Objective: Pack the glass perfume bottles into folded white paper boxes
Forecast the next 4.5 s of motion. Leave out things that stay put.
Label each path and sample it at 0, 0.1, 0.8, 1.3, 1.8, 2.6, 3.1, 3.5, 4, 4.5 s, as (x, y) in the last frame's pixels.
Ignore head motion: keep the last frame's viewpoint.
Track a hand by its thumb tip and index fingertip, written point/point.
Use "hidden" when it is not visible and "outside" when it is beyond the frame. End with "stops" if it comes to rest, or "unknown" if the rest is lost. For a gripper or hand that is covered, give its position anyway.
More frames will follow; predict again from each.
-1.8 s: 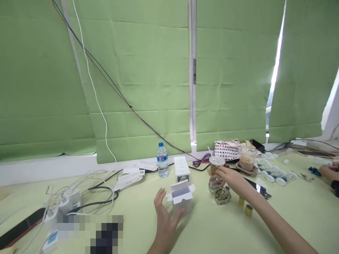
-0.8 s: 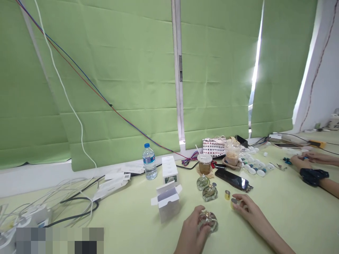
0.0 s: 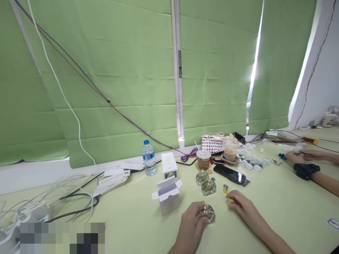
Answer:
round pinkish glass perfume bottle: (207, 213) (207, 214) (204, 216) (205, 220) (205, 220) (206, 220) (206, 221) (205, 219) (204, 216) (205, 215)
small gold spray nozzle: (230, 201) (236, 198) (216, 200) (207, 204) (208, 205) (208, 204) (207, 206) (205, 205) (203, 205) hidden
gold perfume cap: (234, 202) (234, 202) (234, 202) (234, 202) (234, 202) (234, 202) (234, 202) (234, 202) (237, 200) (203, 206)
right hand: (232, 203)/(228, 201) (234, 200)/(230, 198) (217, 200)/(216, 200) (209, 198)/(207, 201) (208, 201)/(207, 204) (209, 197)/(210, 205) (207, 202)/(208, 205) (205, 206)/(206, 205) (233, 197)/(233, 194) (210, 202)/(203, 200)

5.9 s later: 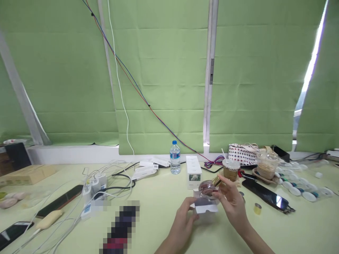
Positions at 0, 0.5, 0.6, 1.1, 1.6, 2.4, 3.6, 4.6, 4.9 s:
round pinkish glass perfume bottle: (207, 190) (203, 194) (203, 197) (201, 201) (202, 202) hidden hidden hidden hidden
gold perfume cap: (216, 181) (211, 189) (210, 192) (206, 196) (205, 199) hidden hidden hidden hidden
left hand: (195, 215)/(199, 201) (196, 214)/(198, 198) (196, 213)/(197, 198) (195, 215)/(197, 198) (195, 215)/(198, 198) (197, 210)/(190, 193) (195, 211)/(190, 194) (197, 211)/(201, 200) (198, 209)/(201, 200)
right hand: (217, 191)/(218, 176) (213, 196)/(210, 184) (213, 198)/(209, 186) (210, 202)/(202, 191) (208, 206)/(201, 195) (206, 210)/(201, 198) (214, 198)/(207, 199) (212, 195)/(213, 183) (214, 198)/(206, 197)

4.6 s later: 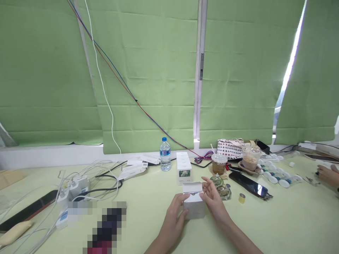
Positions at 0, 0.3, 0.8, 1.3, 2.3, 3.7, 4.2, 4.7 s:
white paper box with red flower picture: (194, 205) (193, 206) (193, 205) (193, 205) (195, 207) (189, 196) (187, 185) (186, 185)
left hand: (186, 209)/(190, 197) (187, 207)/(190, 197) (185, 207)/(187, 197) (184, 206)/(187, 198) (193, 227)/(197, 210) (182, 205)/(180, 183) (187, 193)/(180, 175) (184, 190)/(179, 177)
right hand: (201, 191)/(202, 179) (202, 194)/(194, 194) (199, 194)/(192, 192) (199, 193)/(192, 194) (201, 202)/(193, 192) (197, 204)/(196, 182) (192, 190)/(193, 173) (193, 190)/(194, 174)

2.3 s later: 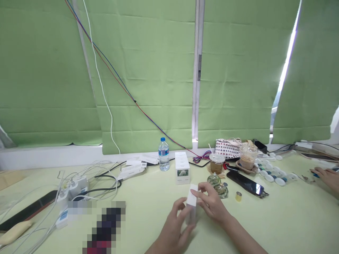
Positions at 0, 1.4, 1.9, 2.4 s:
white paper box with red flower picture: (192, 205) (187, 195) (185, 184) (184, 184)
left hand: (190, 224)/(195, 208) (180, 203)/(178, 182) (185, 191)/(178, 174) (183, 189)/(178, 177)
right hand: (198, 200)/(190, 190) (194, 203)/(194, 181) (190, 189)/(191, 172) (191, 189)/(192, 173)

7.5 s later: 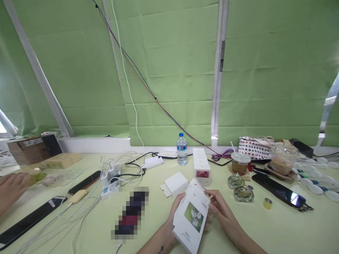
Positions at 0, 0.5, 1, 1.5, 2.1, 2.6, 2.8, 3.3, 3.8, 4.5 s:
white paper box with green flower picture: (192, 216) (190, 213) (191, 200) (198, 222) (200, 223) (199, 229) (198, 231) (194, 237) (191, 234) (200, 199)
right hand: (211, 204)/(205, 195) (210, 205)/(204, 192) (210, 203)/(207, 198) (211, 201)/(209, 204) (217, 192)/(212, 196) (207, 200)/(198, 201) (206, 202)/(198, 208) (206, 211)/(196, 212) (208, 203)/(199, 206) (202, 211)/(201, 197)

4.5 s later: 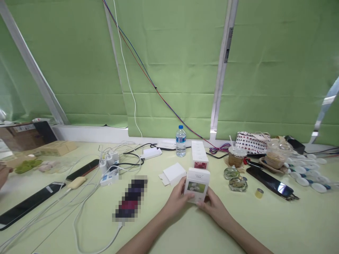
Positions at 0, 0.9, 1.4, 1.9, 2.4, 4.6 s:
white paper box with green flower picture: (197, 187) (198, 192) (197, 193) (202, 191) (203, 190) (202, 184)
plain white paper box insert: (173, 174) (173, 174) (173, 174) (173, 174) (173, 174) (179, 183)
left hand: (196, 195)/(194, 179) (190, 195)/(193, 181) (191, 193)/(197, 187) (205, 219)/(198, 181) unknown
right hand: (199, 198)/(197, 186) (207, 200)/(209, 191) (209, 194)/(205, 194) (206, 199)/(205, 201) (212, 188)/(218, 174) (216, 195)/(220, 178)

